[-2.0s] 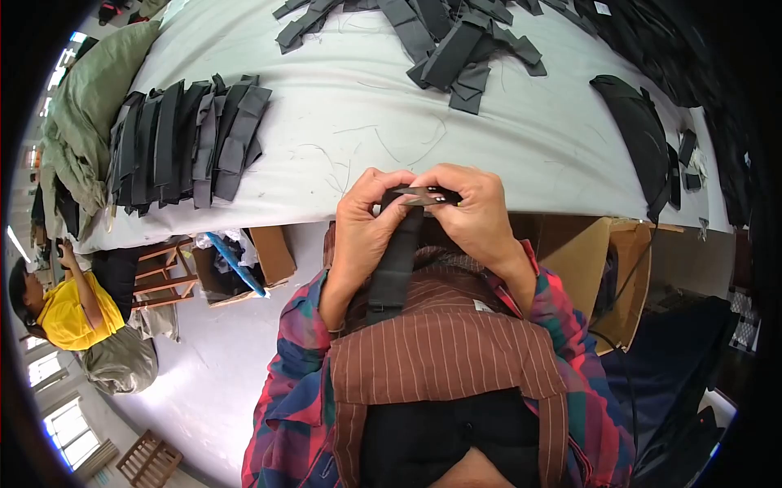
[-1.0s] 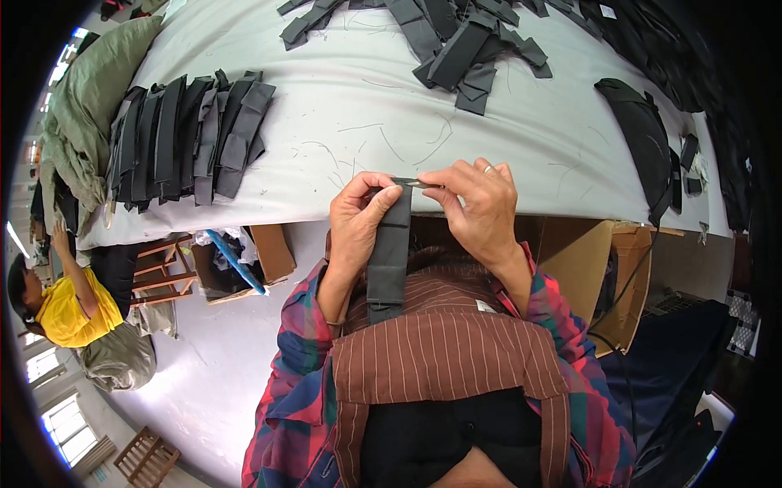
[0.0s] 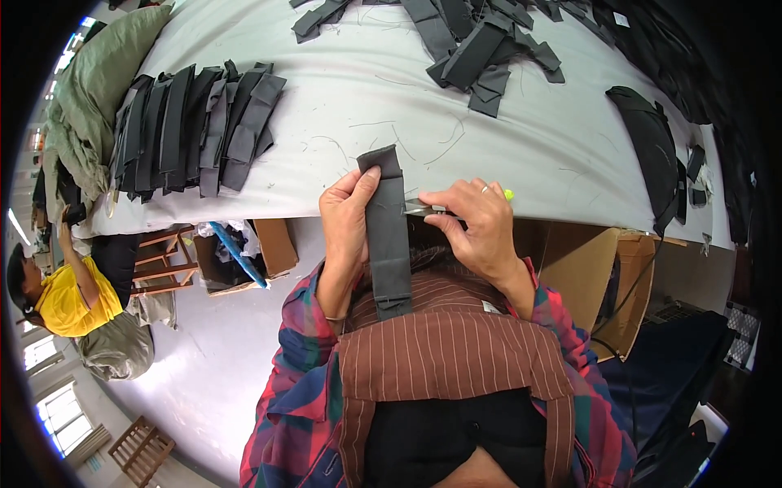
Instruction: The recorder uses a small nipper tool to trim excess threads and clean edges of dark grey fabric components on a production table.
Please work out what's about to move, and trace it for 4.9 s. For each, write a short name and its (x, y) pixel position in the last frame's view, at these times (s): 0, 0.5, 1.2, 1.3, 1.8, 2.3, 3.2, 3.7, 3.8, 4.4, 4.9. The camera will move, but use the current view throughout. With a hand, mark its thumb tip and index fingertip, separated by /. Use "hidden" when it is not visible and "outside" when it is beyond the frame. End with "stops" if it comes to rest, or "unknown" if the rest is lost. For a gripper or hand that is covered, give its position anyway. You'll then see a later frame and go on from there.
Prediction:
dark grey sewn fabric strip: (387, 232) (388, 229) (393, 230) (393, 230) (419, 226) (406, 214) (399, 162) (387, 167) (382, 177) (365, 170) (365, 165)
small thread nippers with yellow-green ribbon: (431, 210) (417, 209) (400, 208) (400, 208) (467, 173) (508, 204) (454, 193) (441, 205) (439, 206) (465, 183) (453, 190)
left hand: (372, 172)/(384, 167) (365, 166)/(382, 168) (370, 169)/(364, 193) (370, 169)/(363, 194) (429, 224)/(406, 172) (382, 222)/(401, 201) (396, 192)/(380, 161) (373, 155)/(369, 148) (373, 148)/(359, 147) (382, 189)/(334, 147) (390, 192)/(327, 145)
right hand: (429, 216)/(428, 199) (417, 214)/(418, 199) (400, 214)/(404, 204) (399, 214)/(403, 205) (432, 180)/(434, 169) (474, 219)/(470, 212) (433, 196)/(429, 186) (441, 206)/(432, 189) (442, 209)/(431, 189) (452, 188)/(455, 164) (444, 192)/(445, 177)

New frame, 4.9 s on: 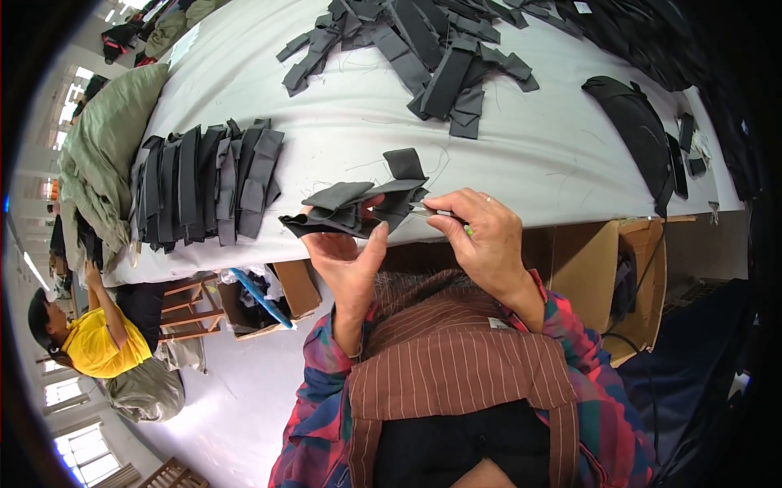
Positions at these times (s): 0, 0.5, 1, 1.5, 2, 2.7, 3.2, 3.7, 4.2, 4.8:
dark grey sewn fabric strip: (359, 205) (363, 207) (367, 213) (370, 214) (371, 215) (385, 241) (403, 257) (397, 265) (395, 277) (401, 252)
small thread nippers with yellow-green ribbon: (442, 215) (426, 218) (418, 219) (410, 220) (402, 221) (435, 210) (410, 195) (431, 194) (444, 194) (427, 282)
left hand: (385, 226)/(324, 191) (393, 232)/(326, 198) (399, 240)/(332, 209) (405, 242)/(337, 211) (405, 242)/(336, 212) (382, 225)/(363, 190) (402, 240)/(388, 199) (400, 246)/(390, 198) (402, 261)/(407, 214) (391, 232)/(397, 204)
right hand: (435, 218)/(434, 204) (430, 223)/(432, 214) (408, 218)/(413, 214) (409, 217)/(415, 219) (412, 221)/(413, 219) (425, 213)/(419, 198) (411, 194)/(404, 188) (435, 198)/(429, 187) (436, 202)/(438, 191) (436, 268)/(420, 258)

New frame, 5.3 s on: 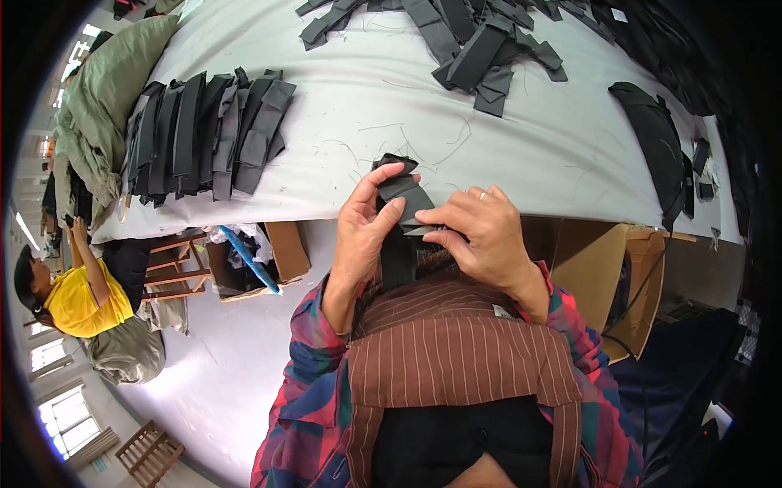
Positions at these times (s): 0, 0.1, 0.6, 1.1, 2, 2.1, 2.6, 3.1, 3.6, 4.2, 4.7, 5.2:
dark grey sewn fabric strip: (402, 220) (403, 219) (408, 223) (412, 226) (402, 219) (402, 219) (406, 216) (440, 205) (436, 215) (419, 204) (417, 215) (415, 219)
small thread nippers with yellow-green ribbon: (428, 229) (423, 240) (433, 208) (430, 208) (451, 206) (451, 207) (461, 189) (503, 160) (499, 197) (476, 219) (451, 184) (447, 187)
right hand: (432, 235)/(430, 216) (429, 243)/(427, 226) (431, 214)/(433, 202) (431, 216)/(432, 204) (445, 210)/(450, 201) (446, 209)/(451, 202) (446, 197)/(455, 180) (484, 161)/(491, 153) (471, 178)/(479, 175) (454, 220)/(445, 205) (460, 196)/(454, 170) (457, 193)/(452, 181)

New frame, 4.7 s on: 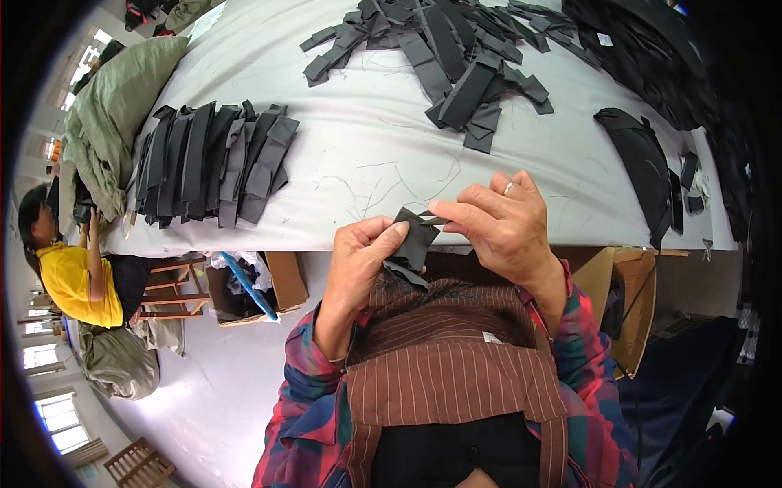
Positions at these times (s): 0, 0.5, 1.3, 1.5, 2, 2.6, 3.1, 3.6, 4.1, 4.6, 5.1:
dark grey sewn fabric strip: (409, 248) (407, 252) (399, 248) (400, 248) (413, 253) (403, 232) (401, 219) (402, 209) (391, 214) (396, 223) (396, 223)
small thread nippers with yellow-green ribbon: (440, 218) (436, 222) (443, 233) (441, 234) (458, 227) (474, 220) (450, 241) (452, 233) (449, 234) (436, 243) (454, 237)
left hand: (401, 224)/(412, 237) (400, 229)/(407, 248) (392, 226)/(400, 247) (392, 225)/(400, 246) (421, 248)/(420, 253) (415, 247)/(415, 218) (415, 250)/(416, 213) (417, 249)/(424, 214) (398, 243)/(403, 232) (390, 244)/(386, 235) (389, 253)/(384, 239)
right hand: (448, 229)/(442, 206) (446, 226)/(441, 216) (453, 241)/(450, 226) (452, 241)/(449, 226) (441, 241)/(441, 217) (454, 223)/(452, 221) (434, 247)/(430, 231) (441, 242)/(438, 237) (438, 243)/(433, 227) (432, 245)/(433, 236) (444, 238)/(446, 235)

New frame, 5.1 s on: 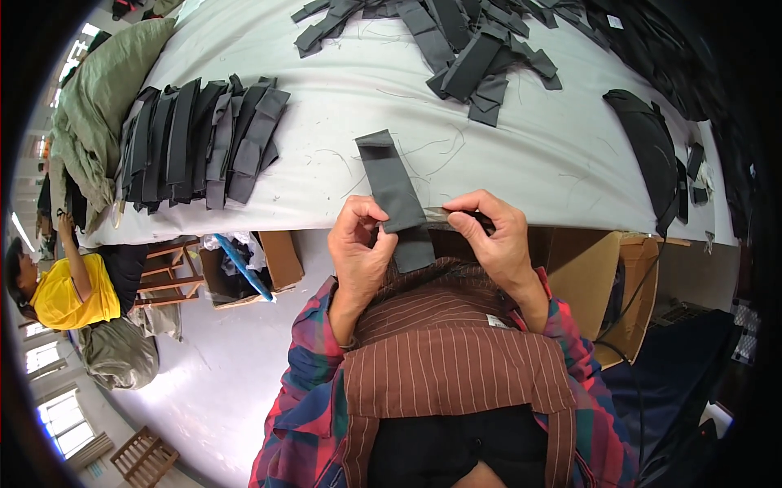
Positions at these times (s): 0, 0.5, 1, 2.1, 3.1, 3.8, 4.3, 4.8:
dark grey sewn fabric strip: (396, 199) (400, 201) (399, 200) (416, 205) (424, 211) (424, 213) (415, 205) (439, 185)
small thread nippers with yellow-green ribbon: (459, 215) (454, 219) (450, 220) (440, 255) (447, 217) (445, 220) (483, 192) (477, 189)
left hand: (389, 231)/(383, 217) (386, 233)/(379, 217) (384, 234)/(376, 214) (396, 219)/(409, 201) (416, 242)/(423, 225) (415, 246)/(424, 231) (399, 243)/(414, 219) (422, 230)/(422, 193)
right hand: (448, 217)/(451, 213) (448, 219)/(450, 210) (446, 222)/(449, 213) (438, 252)/(428, 237) (446, 221)/(447, 209) (441, 223)/(443, 214) (474, 193)/(470, 180) (447, 206)/(456, 161)

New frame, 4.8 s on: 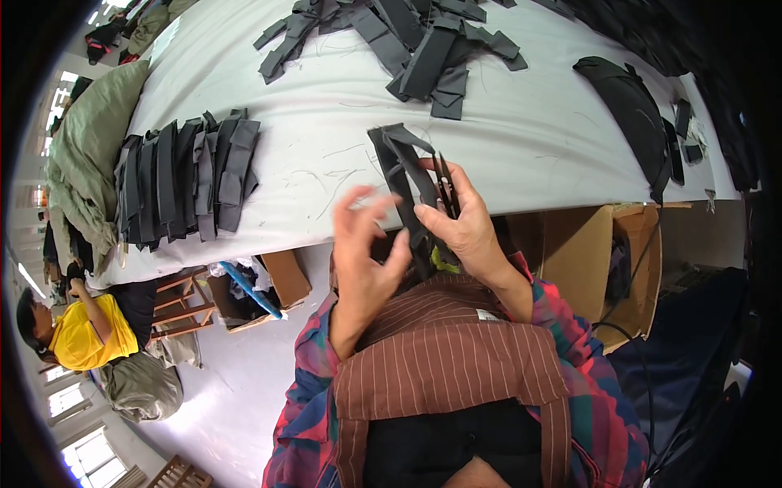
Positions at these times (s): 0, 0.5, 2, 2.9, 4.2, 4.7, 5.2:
dark grey sewn fabric strip: (407, 189) (379, 205) (379, 194) (383, 194) (382, 198) (379, 196) (370, 202)
small thread nippers with yellow-green ribbon: (446, 187) (432, 201) (430, 202) (455, 176) (414, 207) (397, 209) (393, 216)
left hand: (399, 235)/(391, 199) (386, 189)/(363, 163) (383, 185)/(364, 167) (384, 185)/(367, 166) (386, 196)/(369, 169) (383, 200)/(370, 169) (370, 209)/(355, 176)
right hand: (417, 209)/(422, 162) (410, 216)/(406, 196) (429, 207)/(428, 194) (439, 184)/(440, 173) (425, 210)/(420, 202) (417, 214)/(411, 212) (409, 217)/(403, 212)

